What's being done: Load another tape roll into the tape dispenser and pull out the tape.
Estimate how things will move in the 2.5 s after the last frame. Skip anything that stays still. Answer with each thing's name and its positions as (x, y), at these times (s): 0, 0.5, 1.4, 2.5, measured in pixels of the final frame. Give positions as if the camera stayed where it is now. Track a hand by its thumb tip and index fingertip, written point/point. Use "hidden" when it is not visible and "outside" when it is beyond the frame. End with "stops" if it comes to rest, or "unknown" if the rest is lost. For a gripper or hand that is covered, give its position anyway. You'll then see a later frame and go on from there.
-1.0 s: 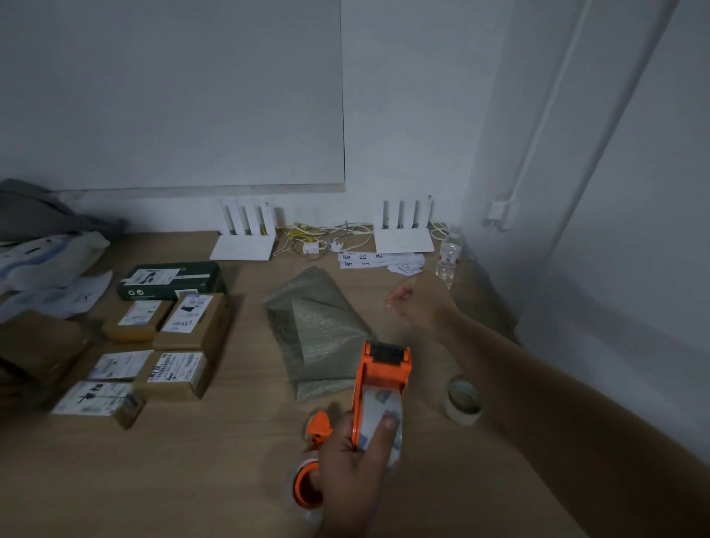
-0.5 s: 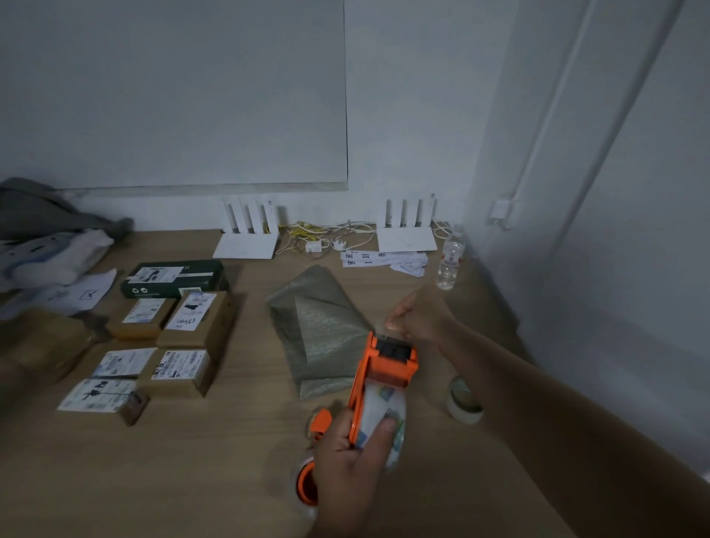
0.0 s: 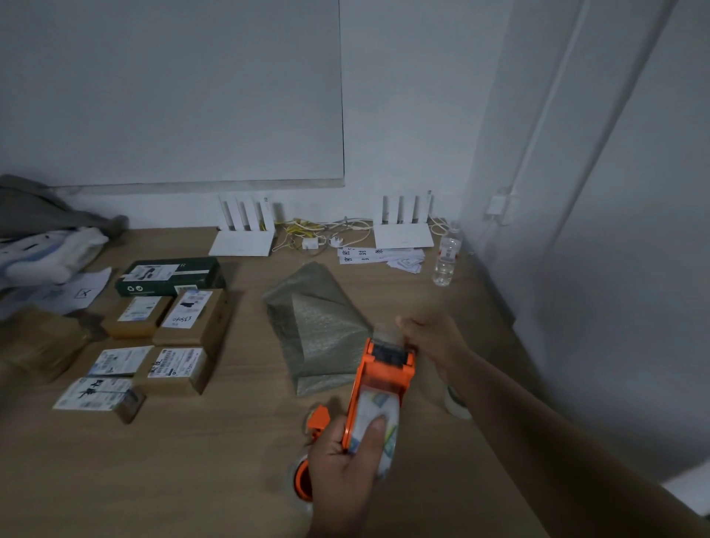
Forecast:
orange tape dispenser with clear tape roll: (377, 402) (386, 407) (406, 448) (400, 456)
left hand: (382, 418)/(368, 433) (388, 421)/(381, 426) (394, 469)/(379, 465) (387, 474)/(372, 462)
right hand: (397, 323)/(398, 333) (420, 396)/(377, 401) (410, 475)/(411, 466) (403, 465)/(413, 464)

